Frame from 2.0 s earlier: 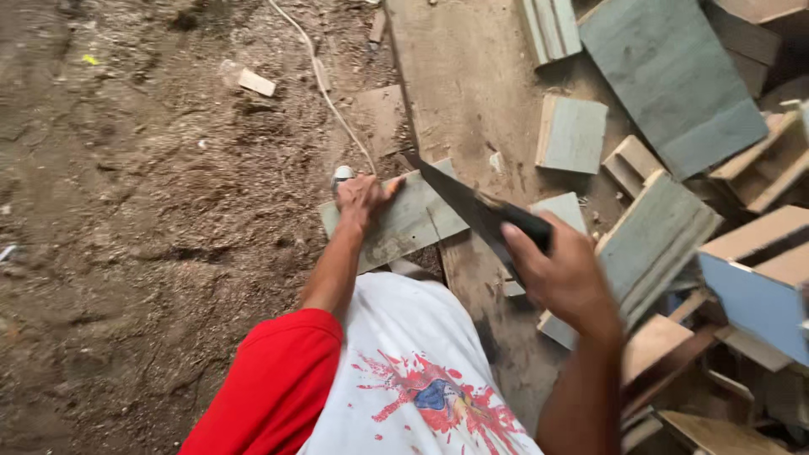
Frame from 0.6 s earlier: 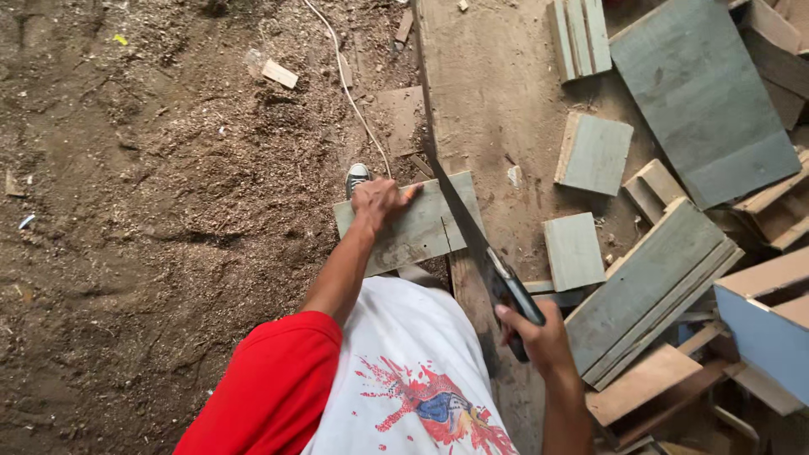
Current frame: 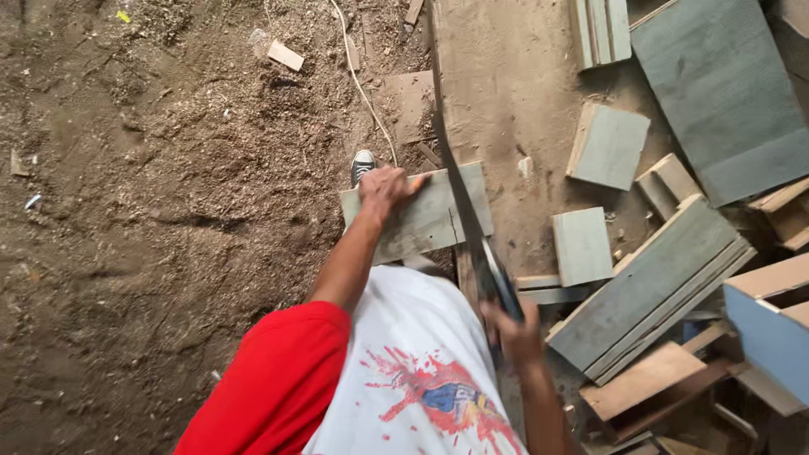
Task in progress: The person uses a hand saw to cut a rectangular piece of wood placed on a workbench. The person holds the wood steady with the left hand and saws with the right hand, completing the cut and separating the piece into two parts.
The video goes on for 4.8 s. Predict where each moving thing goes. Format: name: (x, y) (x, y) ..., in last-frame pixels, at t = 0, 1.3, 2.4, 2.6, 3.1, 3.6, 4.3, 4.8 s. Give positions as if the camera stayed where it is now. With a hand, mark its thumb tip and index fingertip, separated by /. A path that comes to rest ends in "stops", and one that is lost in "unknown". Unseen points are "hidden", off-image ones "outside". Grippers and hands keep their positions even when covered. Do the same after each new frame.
hand saw with black handle: (475, 238) (459, 184) (492, 231) (495, 225) (472, 217) (495, 265) (478, 245) (474, 242)
grey-green rectangular wooden board: (418, 214) (415, 216) (425, 202) (420, 199) (412, 197) (410, 203) (408, 209) (415, 206)
left hand: (424, 183)/(391, 198) (430, 184)/(393, 192) (428, 209)/(415, 172) (425, 206)/(405, 175) (415, 155)/(384, 178) (412, 158)/(385, 184) (416, 164)/(385, 187) (419, 162)/(389, 187)
right hand: (483, 309)/(489, 320) (460, 236)/(469, 248) (504, 316)/(522, 333) (513, 309)/(532, 324) (482, 293)/(493, 308) (515, 343)/(533, 358) (492, 314)/(506, 328) (487, 317)/(501, 327)

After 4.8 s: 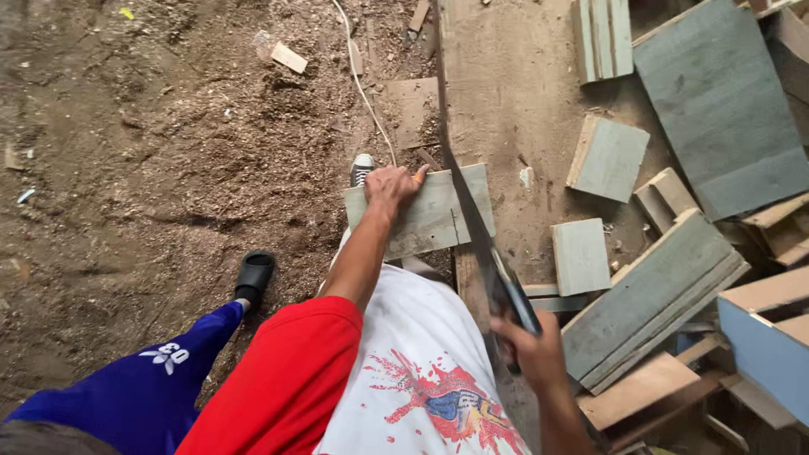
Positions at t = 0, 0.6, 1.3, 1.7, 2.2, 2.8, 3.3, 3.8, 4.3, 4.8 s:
hand saw with black handle: (483, 250) (478, 241) (488, 252) (466, 208) (483, 244) (503, 281) (503, 272) (470, 215) (487, 230) (506, 255)
right hand: (495, 325)/(509, 336) (486, 308)/(500, 321) (497, 330)/(512, 344) (471, 276)/(484, 287) (498, 314)/(512, 327) (526, 347)/(541, 362) (522, 357)/(537, 372) (470, 271)/(483, 286) (501, 285)/(517, 297) (538, 329)/(558, 346)

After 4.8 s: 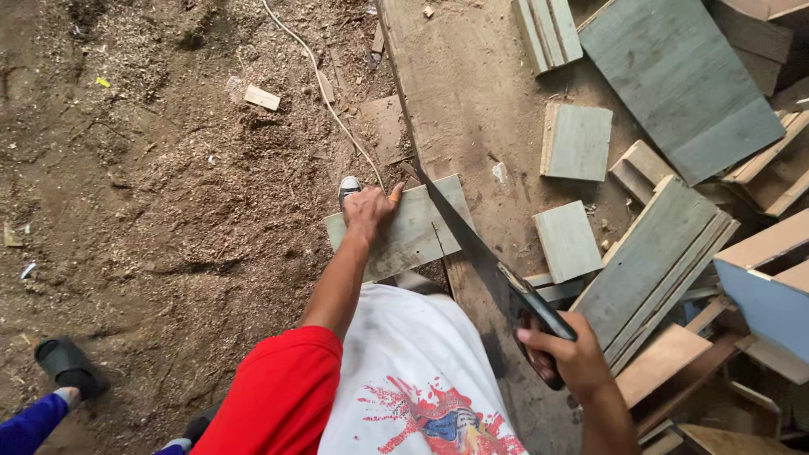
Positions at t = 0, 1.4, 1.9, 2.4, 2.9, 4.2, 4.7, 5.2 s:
hand saw with black handle: (487, 265) (502, 295) (464, 244) (446, 205) (445, 226) (451, 260) (488, 290) (464, 249)
grey-green rectangular wooden board: (399, 229) (406, 226) (399, 230) (401, 229) (397, 232) (392, 243) (399, 235) (399, 232)
right hand: (528, 336)/(551, 350) (533, 378)/(549, 393) (486, 303)/(498, 311) (454, 260)/(464, 267) (459, 284)/(468, 297) (470, 324)/(481, 336) (514, 369)/(536, 383) (479, 305)/(494, 318)

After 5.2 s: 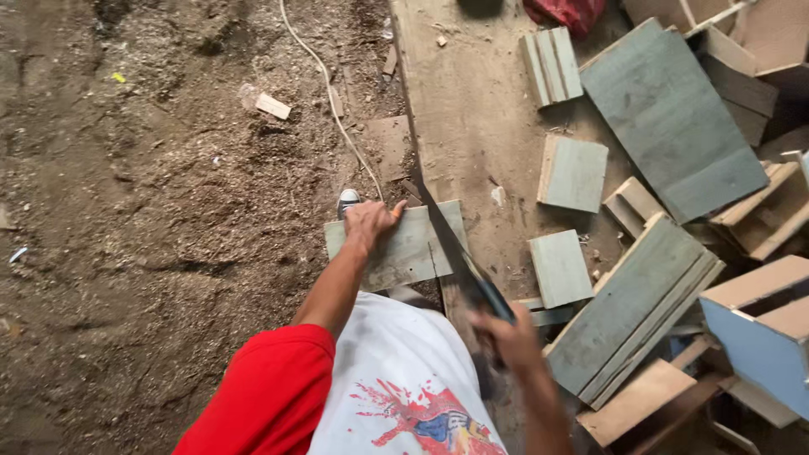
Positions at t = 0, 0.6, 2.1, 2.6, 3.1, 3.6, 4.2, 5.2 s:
hand saw with black handle: (460, 263) (445, 251) (461, 267) (436, 207) (451, 246) (489, 310) (463, 262) (438, 212)
right hand: (473, 318)/(487, 331) (457, 313)/(471, 322) (475, 332)/(488, 341) (439, 248)/(445, 257) (464, 298)/(466, 304) (515, 394)/(532, 409) (476, 332)/(489, 348) (436, 254)/(444, 260)

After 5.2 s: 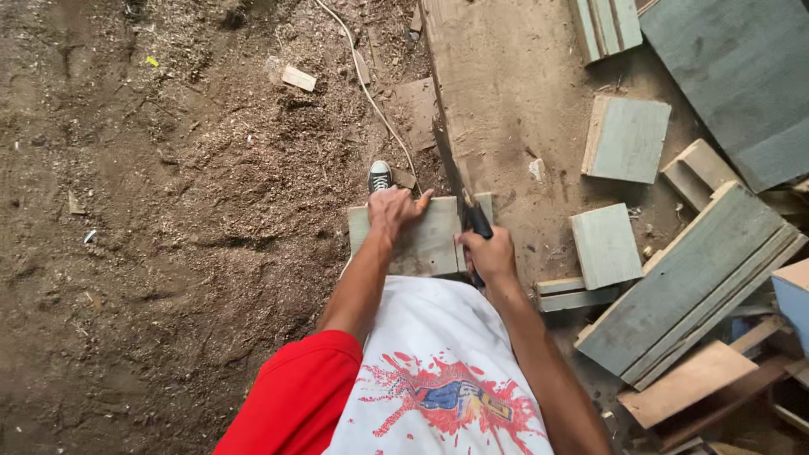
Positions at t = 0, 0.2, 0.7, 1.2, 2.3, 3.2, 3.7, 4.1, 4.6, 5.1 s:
hand saw with black handle: (459, 192) (457, 184) (458, 171) (506, 242) (464, 196) (522, 293) (502, 238) (474, 195) stops
grey-green rectangular wooden board: (421, 236) (420, 230) (424, 220) (423, 226) (416, 216) (423, 220) (423, 218) (421, 229) (428, 232) (426, 223)
right hand: (457, 237)/(466, 244) (455, 218)/(465, 235) (464, 200)/(471, 222) (527, 285)/(530, 298) (469, 232)/(480, 251) (543, 358)/(546, 367) (515, 280)/(534, 296) (482, 207)/(498, 217) (479, 220)/(491, 225) (497, 225)/(512, 229)

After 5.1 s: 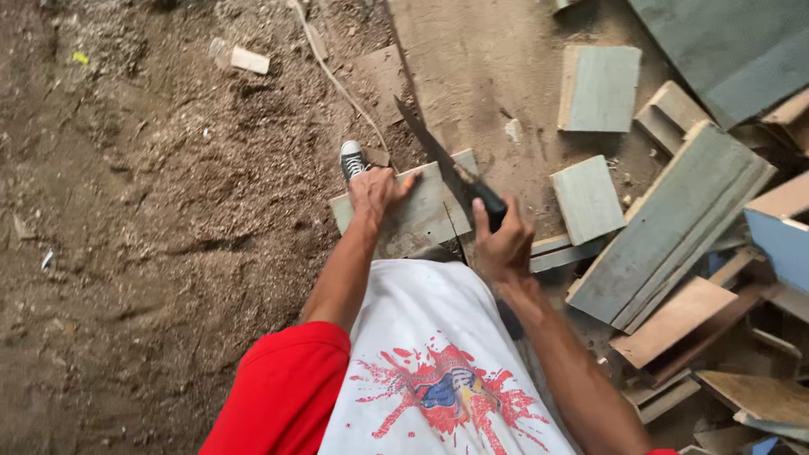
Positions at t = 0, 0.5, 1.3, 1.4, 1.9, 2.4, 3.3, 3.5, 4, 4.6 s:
hand saw with black handle: (453, 174) (474, 193) (462, 168) (484, 177) (508, 159) (479, 191) (527, 186) (526, 188) (533, 189) (614, 180)
grey-green rectangular wooden board: (408, 206) (409, 207) (411, 207) (406, 215) (409, 201) (401, 207) (408, 189) (404, 192) (414, 198) (426, 151)
left hand: (420, 171)/(386, 190) (416, 168)/(385, 181) (415, 172)/(382, 186) (415, 174)/(381, 185) (413, 169)/(379, 190) (408, 166)/(375, 187) (433, 162)/(386, 154) (430, 180)/(382, 152) (423, 186)/(410, 167) (440, 144)/(416, 137)
right hand: (479, 204)/(494, 205) (491, 211)/(517, 203) (478, 178)/(502, 174) (513, 174)/(533, 175) (538, 245)/(547, 246) (502, 272)/(511, 274) (540, 278)/(550, 282) (541, 278)/(551, 283) (548, 278)/(556, 285) (612, 293)/(626, 299)

